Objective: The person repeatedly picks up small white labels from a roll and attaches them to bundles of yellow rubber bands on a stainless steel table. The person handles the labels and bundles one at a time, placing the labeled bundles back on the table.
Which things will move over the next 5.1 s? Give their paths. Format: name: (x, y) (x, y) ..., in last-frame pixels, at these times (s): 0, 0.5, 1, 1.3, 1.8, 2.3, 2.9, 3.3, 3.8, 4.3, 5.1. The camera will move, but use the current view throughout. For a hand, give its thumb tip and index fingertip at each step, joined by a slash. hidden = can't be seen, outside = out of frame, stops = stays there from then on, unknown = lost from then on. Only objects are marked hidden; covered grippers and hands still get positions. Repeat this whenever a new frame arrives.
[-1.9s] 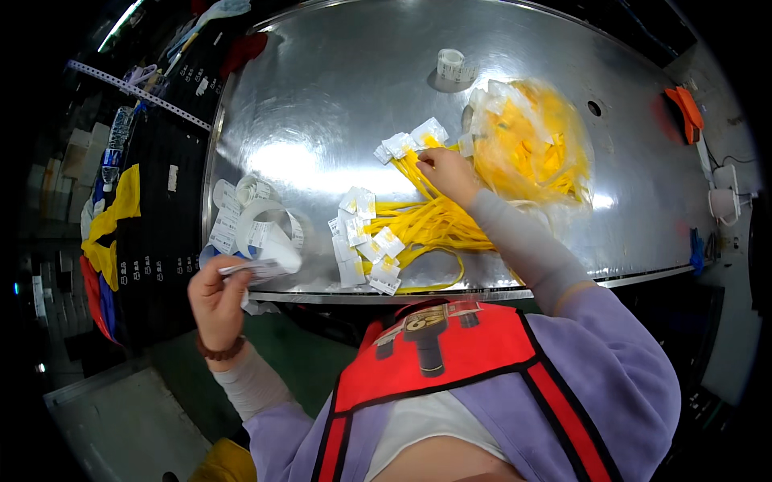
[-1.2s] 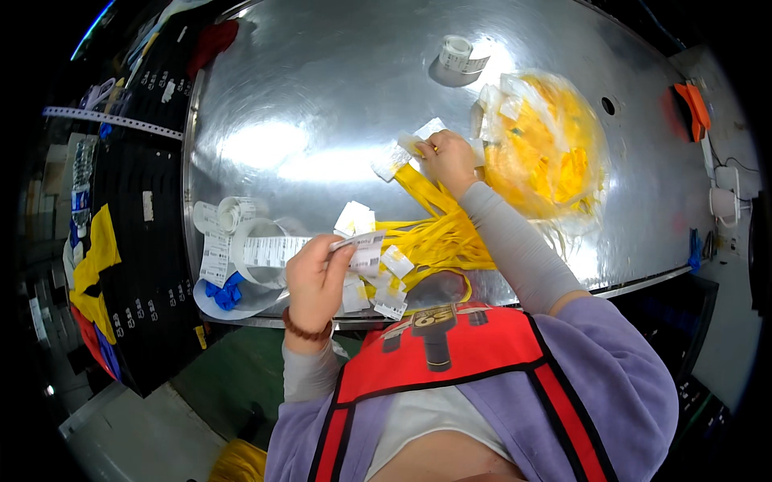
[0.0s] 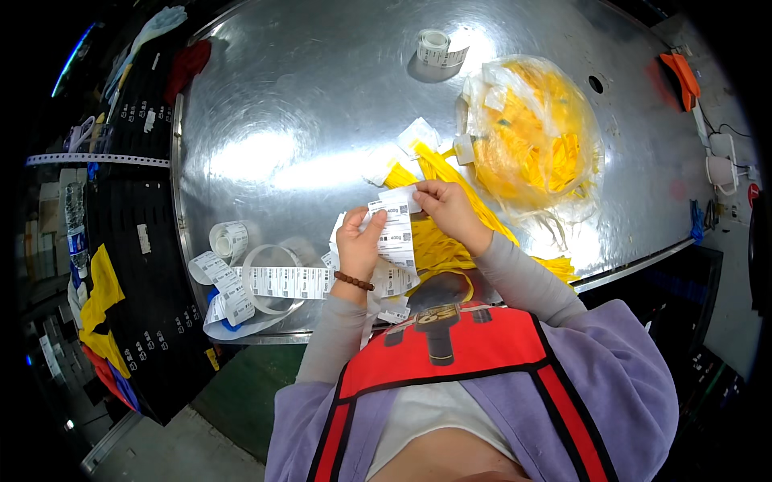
long strip of white printed labels: (393, 234) (384, 238) (392, 225) (391, 225) (390, 234) (323, 265) (374, 238) (380, 243) (387, 242) (384, 245) (385, 238)
bundle of yellow bands with white tags: (464, 219) (464, 219) (464, 219) (464, 219) (464, 219) (464, 219) (441, 230) (440, 230) (440, 232) (441, 227) (464, 222)
small white label: (401, 198) (406, 169) hidden hidden hidden hidden hidden hidden hidden hidden hidden
left hand: (382, 215)/(380, 213) (373, 221)/(376, 220) (381, 208)/(379, 202) (378, 209)/(379, 206) (373, 210)/(376, 210) (307, 258)/(303, 246) (359, 230)/(363, 231) (375, 237)/(373, 232) (380, 234)/(381, 231) (375, 237)/(377, 235) (379, 230)/(379, 231)
right hand: (414, 195)/(411, 187) (417, 170)/(416, 160) (405, 194)/(402, 191) (404, 196)/(400, 192) (394, 201)/(391, 196) (396, 232)/(394, 222) (399, 160)/(416, 143) (402, 163)/(414, 153) (397, 159)/(406, 148) (399, 146)/(406, 141) (398, 221)/(394, 215)

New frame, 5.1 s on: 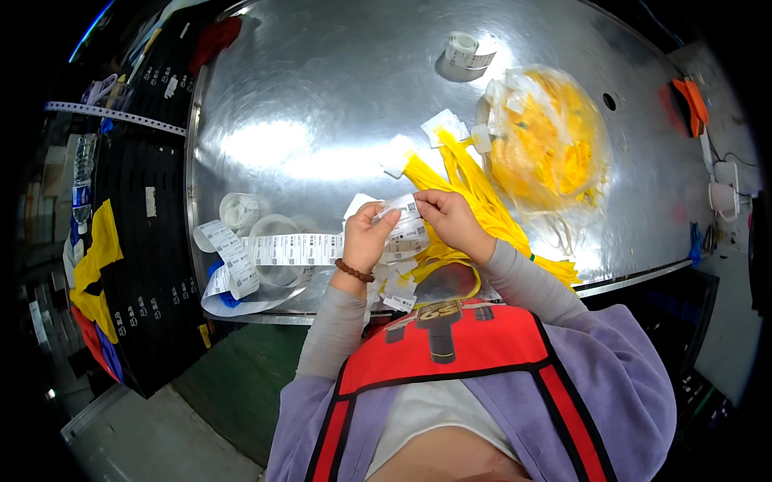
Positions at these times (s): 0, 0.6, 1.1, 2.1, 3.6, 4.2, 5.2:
long strip of white printed labels: (402, 222) (399, 223) (337, 238) (398, 219) (346, 233) (352, 227) (399, 214)
bundle of yellow bands with white tags: (482, 214) (482, 214) (482, 214) (482, 214) (482, 214) (450, 226) (486, 216)
small white label: hidden hidden hidden (401, 205) (398, 217) (398, 154) hidden
left hand: (396, 214)/(396, 215) (397, 219)/(395, 215) (332, 237)/(331, 227) (396, 215)/(396, 215) (339, 225)/(339, 220) (357, 223)/(354, 219) (395, 206)/(395, 203)
right hand: (417, 206)/(412, 200) (408, 204)/(410, 203) (404, 243)/(405, 232) (415, 202)/(410, 198) (416, 220)/(415, 208) (406, 157)/(411, 148) (416, 206)/(412, 201)

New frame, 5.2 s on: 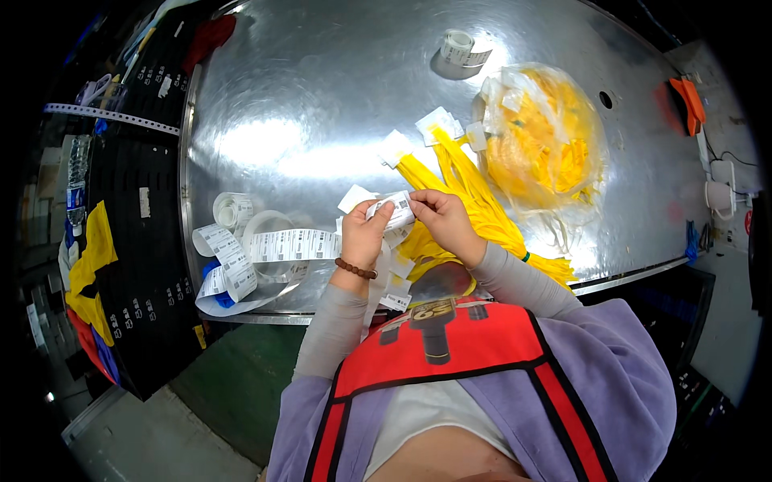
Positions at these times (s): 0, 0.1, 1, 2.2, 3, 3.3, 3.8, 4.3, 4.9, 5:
long strip of white printed labels: (393, 213) (393, 214) (391, 219) (296, 236) (275, 219) (323, 204) (338, 216) (355, 225) (352, 211) (352, 213)
bundle of yellow bands with white tags: (482, 214) (482, 214) (482, 214) (457, 225) (462, 213) stops
left hand: (389, 205)/(389, 202) (389, 205)/(388, 202) (386, 202)/(390, 202) (271, 239)/(277, 221) (91, 180)/(82, 137) (287, 191)/(264, 153) (345, 217)/(324, 179) (361, 227)/(352, 199) (360, 220)/(348, 187) (362, 219)/(352, 189)
right hand: (410, 205)/(406, 200) (410, 205)/(406, 200) (407, 204)/(407, 201) (375, 253)/(368, 232) (325, 225)/(317, 222) (355, 221)/(348, 210) (366, 229)/(364, 223) (380, 225)/(379, 218) stops

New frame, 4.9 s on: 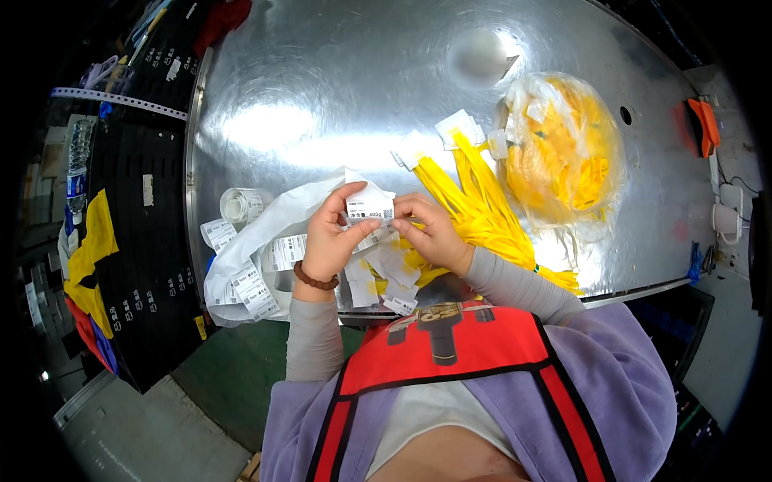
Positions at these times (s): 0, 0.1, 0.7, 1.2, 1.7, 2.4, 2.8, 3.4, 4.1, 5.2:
long strip of white printed labels: (368, 214) (368, 216) (364, 222) (397, 240) (409, 226) (412, 225) (412, 226) (407, 230) (401, 224) (380, 220)
bundle of yellow bands with white tags: (482, 219) (482, 219) (482, 219) (460, 231) (464, 227) (463, 228) (492, 225) (492, 225) (492, 225) (460, 230)
small white label: hidden hidden (403, 165) (411, 151) (439, 134) hidden hidden hidden hidden hidden
small white label: hidden hidden hidden hidden hidden hidden hidden hidden (405, 206) (413, 148)
left hand: (377, 224)/(366, 188) (378, 224)/(370, 191) (366, 220)/(359, 208) (398, 229)/(388, 226) (404, 223)/(402, 216) (403, 225)/(399, 221) (404, 218)/(402, 210) (399, 222)/(399, 218) (402, 220)/(392, 214) (381, 220)/(382, 211)
right hand: (395, 227)/(396, 219) (394, 228)/(393, 219) (403, 187)/(411, 172) (425, 149)/(429, 150) (453, 143)/(459, 131) (442, 149)/(438, 138) (425, 209)/(420, 201) (423, 213)/(413, 206) (421, 200)/(420, 197) (429, 153)/(434, 151)

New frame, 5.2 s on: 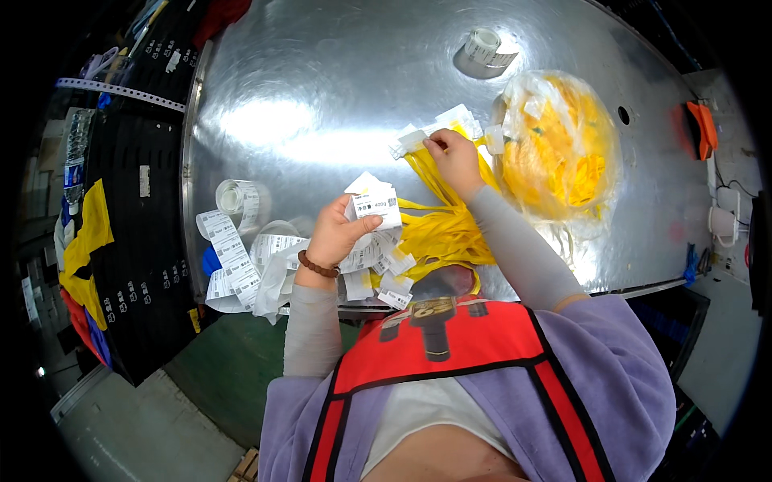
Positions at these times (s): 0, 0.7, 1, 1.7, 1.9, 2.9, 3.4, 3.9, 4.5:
long strip of white printed labels: (375, 212) (404, 208) (403, 208) (398, 214) (377, 213) (379, 204) (398, 207) stops
bundle of yellow bands with white tags: (456, 224) (490, 220) (490, 220) (490, 220) (490, 220) (461, 224) (490, 218) stops
small white label: hidden hidden hidden (415, 181) (418, 178) (463, 135) hidden hidden hidden
left hand: (376, 212)/(378, 203) (403, 205)/(404, 199) (402, 205)/(403, 198) (403, 215)/(403, 203) (377, 213)/(376, 198) (376, 196)/(374, 190) (397, 203)/(396, 197) (399, 199)/(398, 194) (407, 202)/(403, 194)
right hand: (425, 147)/(431, 145) (424, 198)/(418, 194) (423, 197)/(417, 193) (428, 181)/(428, 180) (437, 178)/(438, 174) (469, 144)/(468, 142) (418, 193)/(414, 188) stops

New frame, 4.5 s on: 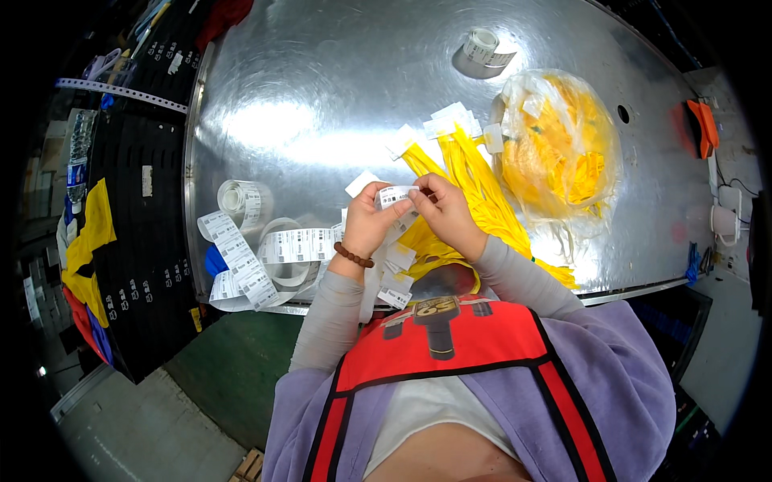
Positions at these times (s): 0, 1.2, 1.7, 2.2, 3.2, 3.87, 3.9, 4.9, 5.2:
long strip of white printed labels: (396, 207) (370, 205) (397, 197) (392, 201) (393, 206) stops
bundle of yellow bands with white tags: (489, 217) (454, 222) (484, 216) stops
small white label: (396, 195) (434, 133) hidden hidden hidden hidden hidden hidden hidden
left hand: (406, 201)/(402, 193) (373, 195)/(368, 191) (407, 188)/(399, 184) (398, 194)/(392, 191) (394, 184)/(385, 183) (393, 184)/(384, 182) stops
right hand: (413, 194)/(414, 192) (447, 138)/(450, 138) (419, 190)/(418, 185) (414, 193)/(412, 185) (406, 192)/(404, 186) (403, 190)/(400, 184) stops

